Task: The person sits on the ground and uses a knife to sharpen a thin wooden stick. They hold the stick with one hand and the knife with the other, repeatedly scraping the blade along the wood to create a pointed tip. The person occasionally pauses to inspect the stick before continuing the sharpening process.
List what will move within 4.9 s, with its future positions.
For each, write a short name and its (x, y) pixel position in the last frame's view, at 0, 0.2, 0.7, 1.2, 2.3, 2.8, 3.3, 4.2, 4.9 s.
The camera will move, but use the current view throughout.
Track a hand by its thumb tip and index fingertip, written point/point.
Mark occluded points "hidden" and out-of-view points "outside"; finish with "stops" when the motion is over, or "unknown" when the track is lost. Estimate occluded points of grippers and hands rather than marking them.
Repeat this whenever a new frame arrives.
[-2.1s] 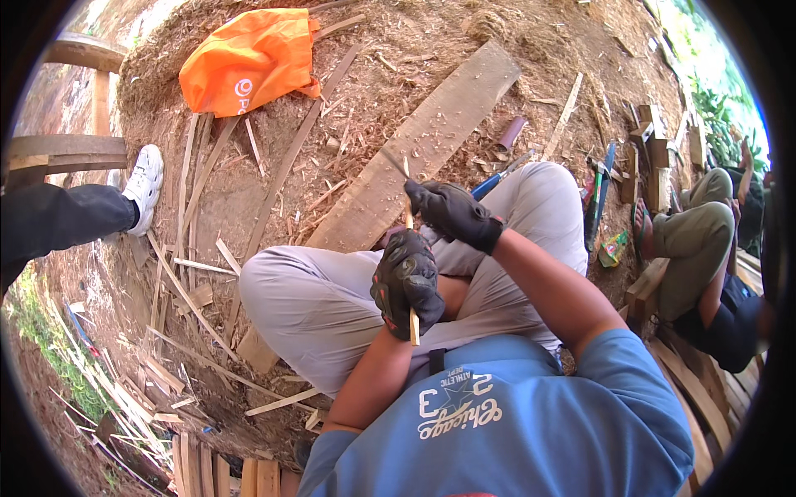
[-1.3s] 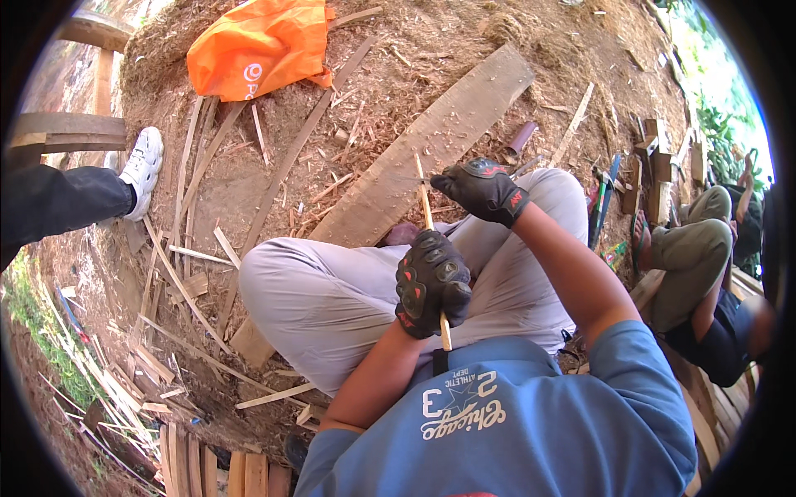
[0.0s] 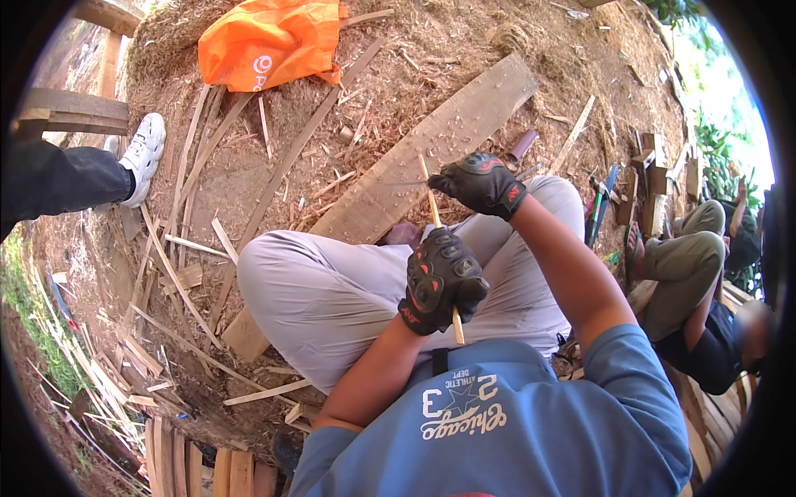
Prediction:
thin wooden stick: (439, 236) (440, 235) (457, 241) (463, 254) (444, 290) stops
knife with a dark blade: (429, 183) (444, 159) (464, 192) (460, 194) (428, 223) (425, 220) (427, 211) stops
left hand: (487, 282)/(471, 283) (490, 280)/(472, 283) (513, 287)/(492, 287) (510, 300)/(493, 293) (475, 313)/(466, 318) (478, 317)/(467, 319) (476, 318)/(464, 316) (478, 321)/(467, 323) (480, 321)/(470, 324)
right hand: (434, 182)/(450, 183) (443, 169)/(458, 171) (450, 195)/(442, 214) (440, 201)/(437, 218) (436, 229)/(427, 220) (432, 222)/(430, 224) (432, 218)/(435, 218) stops

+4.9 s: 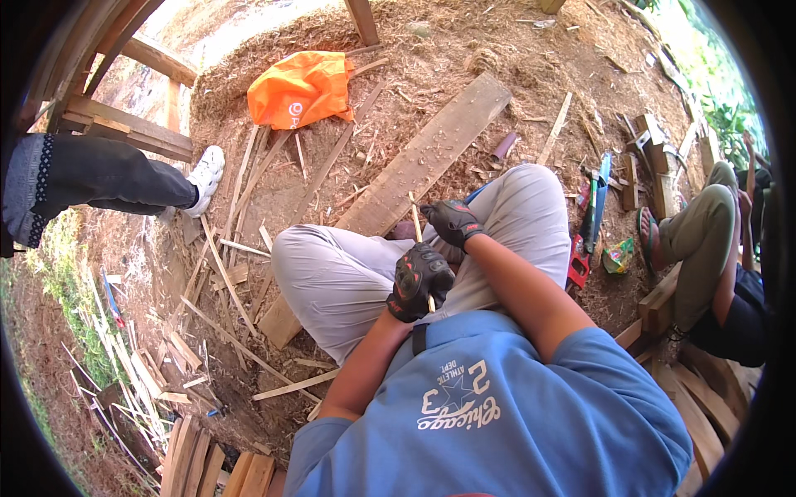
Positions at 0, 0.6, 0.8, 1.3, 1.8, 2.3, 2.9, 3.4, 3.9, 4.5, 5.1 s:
thin wooden stick: (420, 244) (430, 245) (427, 247) (432, 243) (429, 245) (424, 244) (393, 236) (382, 235) (374, 234) (356, 234) (357, 233)
knife with a dark blade: (423, 207) (422, 190) (451, 178) (430, 192) (430, 197) (428, 197) (423, 198) (422, 199) (417, 196) stops
left hand: (451, 272)/(445, 278) (464, 282)/(457, 284) (459, 288)/(455, 286) (466, 279)/(464, 278) (465, 262)/(461, 262) (463, 271)/(457, 272) (380, 248)/(394, 250) (341, 248)/(370, 255) (320, 249)/(355, 261) (284, 249)/(319, 262) unknown
right hand: (424, 209)/(432, 218) (416, 199)/(426, 213) (435, 181)/(434, 192) (418, 200)/(424, 214) (415, 211)/(422, 225) (415, 209)/(418, 221) (424, 199)/(434, 207) (421, 201)/(432, 208) (422, 201)/(429, 206) (417, 192)/(429, 204) (419, 192)/(431, 204)

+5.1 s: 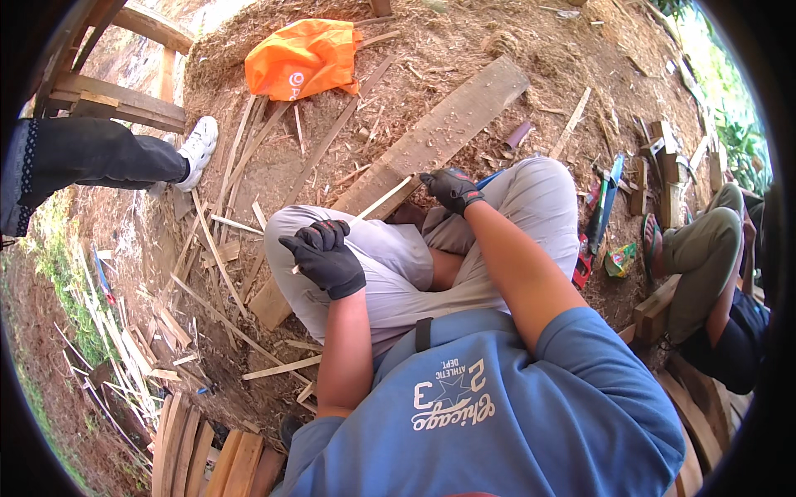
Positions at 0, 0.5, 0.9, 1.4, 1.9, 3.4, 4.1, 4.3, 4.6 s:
thin wooden stick: (357, 220) (358, 220) (365, 222) (366, 222) (401, 221) (379, 219) (420, 227) (422, 228) (427, 231)
knife with a dark blade: (423, 176) (433, 157) (423, 180) (428, 173) (428, 167) (437, 162) (428, 163) (434, 170) (432, 180)
right hand: (423, 175)/(435, 188) (436, 160)/(438, 179) (421, 178)/(432, 190) (429, 169)/(437, 184) (428, 166)/(433, 189) (433, 162)/(437, 177) (434, 168)/(434, 187) (433, 170)/(449, 181) (431, 178)/(446, 183)

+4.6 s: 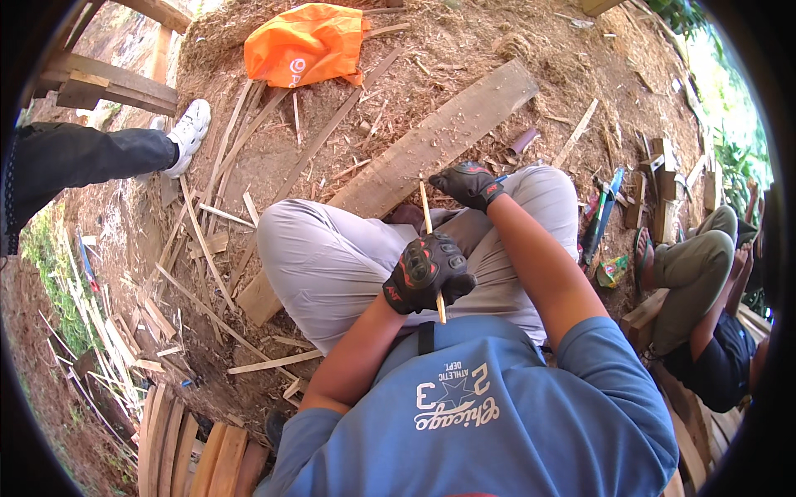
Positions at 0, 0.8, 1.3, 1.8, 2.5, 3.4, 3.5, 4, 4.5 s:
thin wooden stick: (430, 237) (430, 239) (437, 242) (440, 240) (442, 239) (483, 249) (484, 249) (474, 268) (418, 260)
knife with a dark blade: (432, 180) (428, 175) (442, 172) (454, 166) (464, 169) (502, 199) (505, 198) (479, 190) (441, 190)
left hand: (473, 282)/(454, 278) (471, 279)/(451, 278) (484, 287)/(465, 279) (487, 291)/(462, 280) (491, 303)/(470, 291) (522, 353)/(527, 343) (520, 353)/(525, 344) (514, 359)/(519, 347) (465, 285)/(463, 282)
right hand: (432, 179)/(445, 184) (435, 173)/(449, 179) (447, 174)/(465, 170) (455, 171)/(471, 170) (463, 177)/(453, 197) (487, 223)/(468, 232) (488, 220)/(468, 228) (466, 206)/(447, 215) (444, 194)/(445, 204)

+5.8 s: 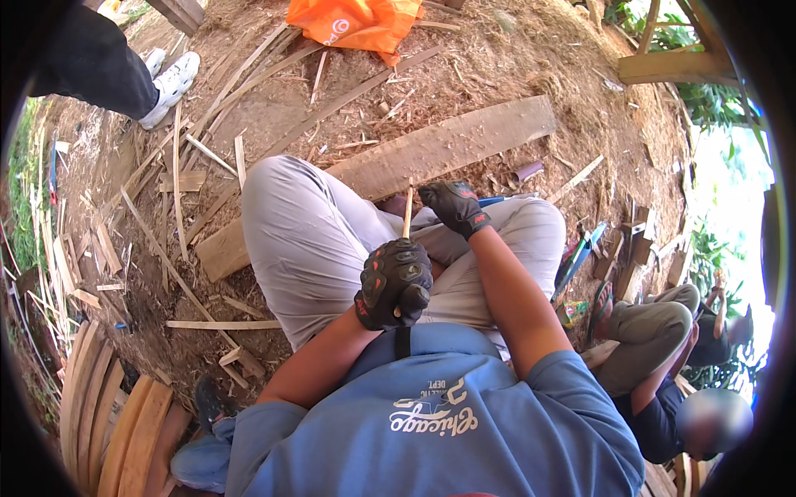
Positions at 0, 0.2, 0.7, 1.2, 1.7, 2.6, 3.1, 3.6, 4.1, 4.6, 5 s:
left hand: (426, 281)/(424, 285) (426, 281)/(425, 283) (423, 275)/(422, 279) (421, 277)/(425, 277) (421, 273)/(423, 272) (419, 267)/(422, 270) (401, 258)/(406, 253) (417, 261)/(418, 255) (452, 276)/(443, 277) (450, 276)/(444, 274) (445, 275)/(440, 274)

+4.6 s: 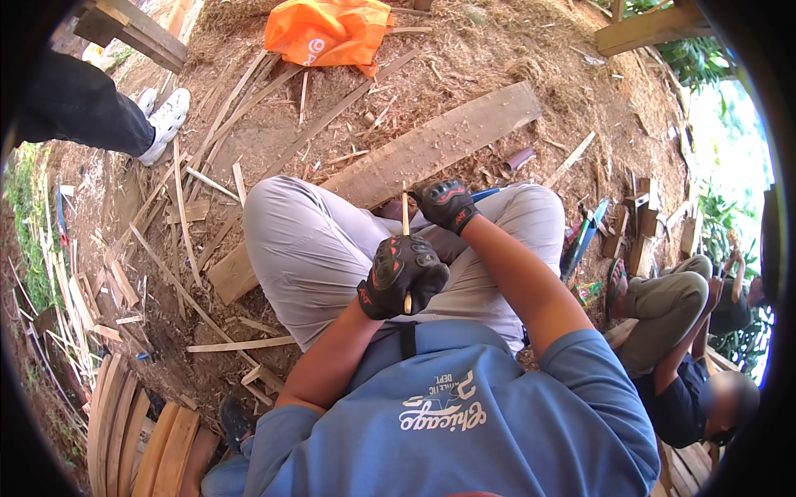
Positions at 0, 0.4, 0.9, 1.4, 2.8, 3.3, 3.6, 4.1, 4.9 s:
thin wooden stick: (405, 237) (405, 238) (415, 243) (466, 194) (445, 201) (445, 201) (442, 192) stops
knife with a dark blade: (413, 193) (418, 183) (453, 208) (479, 187) (454, 175) (448, 178) stops
left hand: (444, 270)/(437, 269) (439, 270)/(434, 270) (445, 286)/(440, 287) (484, 312)/(490, 307) (515, 298)/(490, 285) (507, 311)/(497, 291) (512, 298)/(490, 283) (509, 300)/(483, 275) (501, 306)/(489, 279)
right hand: (419, 196)/(420, 197) (422, 186)/(427, 186) (447, 206)/(439, 229) (455, 203)/(449, 216) (453, 183)/(445, 202) (449, 176)/(456, 180) (446, 180)/(457, 179) (444, 176)/(457, 179) (444, 182)/(450, 178)

